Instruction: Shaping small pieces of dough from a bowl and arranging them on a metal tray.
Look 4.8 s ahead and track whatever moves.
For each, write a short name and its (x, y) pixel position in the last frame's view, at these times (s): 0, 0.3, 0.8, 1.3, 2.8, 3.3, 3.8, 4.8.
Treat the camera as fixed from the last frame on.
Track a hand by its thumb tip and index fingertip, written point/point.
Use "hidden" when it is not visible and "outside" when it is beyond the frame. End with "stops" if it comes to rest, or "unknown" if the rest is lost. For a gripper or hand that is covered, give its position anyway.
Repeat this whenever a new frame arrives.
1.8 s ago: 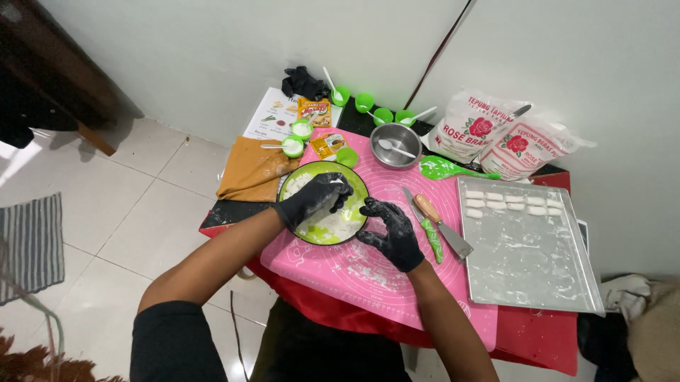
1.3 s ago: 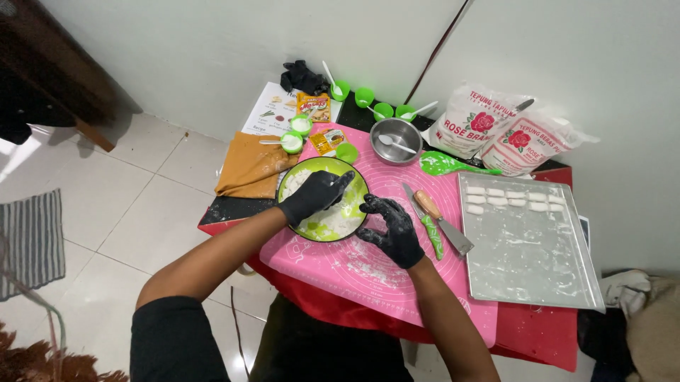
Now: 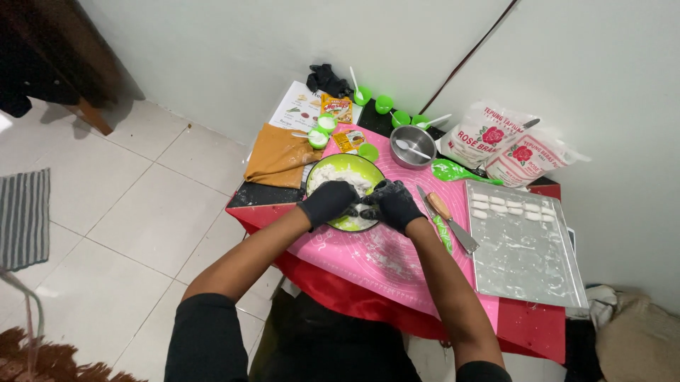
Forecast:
left hand: (357, 215)/(356, 202) (347, 189)/(350, 170) (340, 186)/(342, 173) (341, 183)/(345, 169) (370, 171)/(370, 154) (372, 151)/(369, 162) (384, 157)/(379, 164) (374, 160)/(362, 171)
right hand: (362, 215)/(364, 203) (367, 202)/(368, 187) (346, 194)/(349, 172) (344, 189)/(347, 171) (383, 179)/(386, 157) (390, 178)/(394, 155) (386, 184)/(391, 158) (382, 189)/(387, 164)

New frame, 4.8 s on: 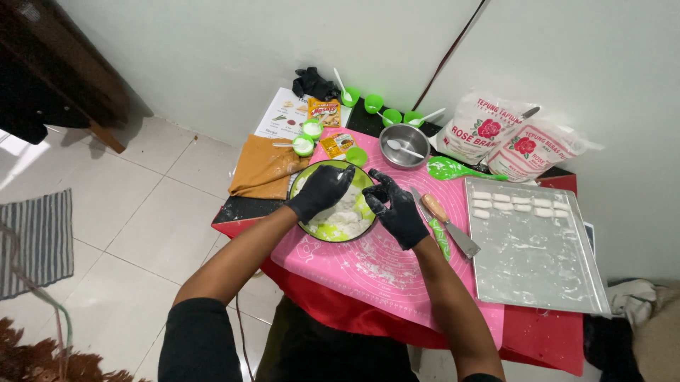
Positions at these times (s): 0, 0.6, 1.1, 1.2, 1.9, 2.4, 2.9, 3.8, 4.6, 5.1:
small white dough piece: hidden (350, 183) (342, 170) (341, 170) (338, 176) (332, 179) hidden hidden hidden hidden
left hand: (359, 168)/(349, 179) (356, 191)/(358, 166) (355, 175)/(355, 168) (350, 166)/(354, 175) (347, 155)/(354, 163) (345, 159)/(350, 157) (349, 149)/(349, 162) (331, 205)/(333, 185) (325, 197)/(336, 188) (324, 226)/(340, 186)
right hand: (367, 200)/(371, 173) (367, 197)/(369, 172) (367, 198)/(369, 172) (368, 198)/(371, 171) (367, 199)/(370, 171) (366, 200)/(369, 172) (364, 201)/(367, 177) (343, 211)/(344, 191) (346, 217)/(347, 198) (337, 238)/(342, 199)

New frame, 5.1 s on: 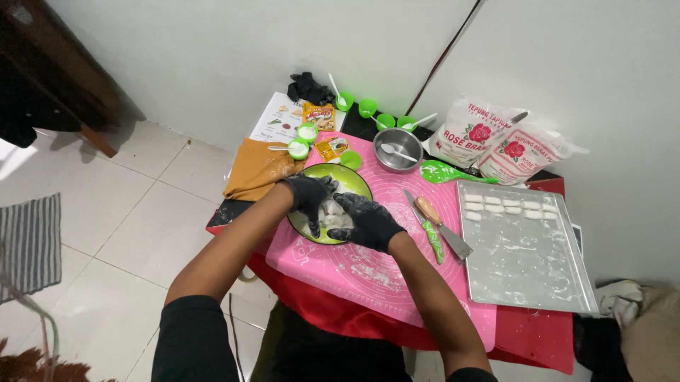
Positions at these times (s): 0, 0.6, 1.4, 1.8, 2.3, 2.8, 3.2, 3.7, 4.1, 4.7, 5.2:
small white dough piece: hidden hidden hidden hidden hidden hidden hidden (331, 178) (334, 172) (331, 176) (339, 158)
left hand: (319, 227)/(335, 188) (330, 202)/(336, 179) (327, 205)/(331, 185) (329, 207)/(330, 182) (332, 198)/(335, 181) (331, 199)/(334, 183) (337, 193)/(337, 179) (337, 168)/(345, 166) (333, 147)/(331, 170) (336, 144)/(339, 170) (340, 129)/(343, 156)
right hand: (333, 238)/(337, 200) (334, 234)/(337, 198) (334, 229)/(337, 197) (335, 228)/(339, 200) (335, 229)/(338, 200) (335, 228)/(337, 200) (335, 229)/(338, 201) (338, 231)/(340, 201) (349, 209)/(352, 190) (354, 188)/(357, 178) (369, 176)/(370, 166)

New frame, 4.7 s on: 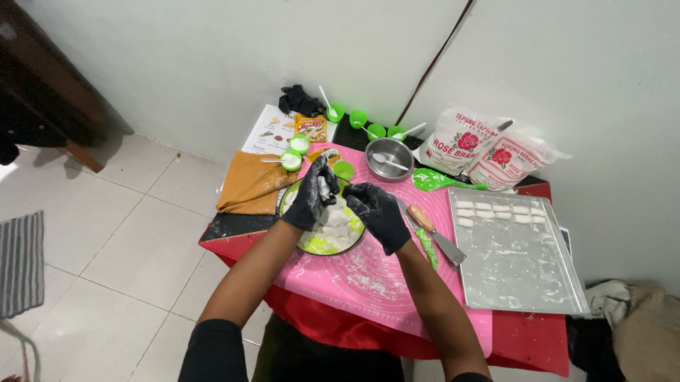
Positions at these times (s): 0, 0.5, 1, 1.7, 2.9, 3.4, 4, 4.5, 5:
small white dough piece: (323, 188) (330, 169) (338, 172) (350, 175) (356, 188) (350, 190) (347, 189) (345, 188) (350, 188)
left hand: (327, 156)/(331, 181) (331, 141)/(334, 168) (332, 133)/(331, 163) (323, 138)/(343, 143) (302, 120)/(334, 129) stops
right hand: (346, 200)/(349, 189) (361, 187)/(362, 177) (359, 173)/(361, 162) (352, 169)/(345, 159) (352, 166)/(340, 171) (350, 175)/(338, 173) (355, 167)/(354, 191) (353, 175)/(333, 175) (348, 172)/(341, 174)

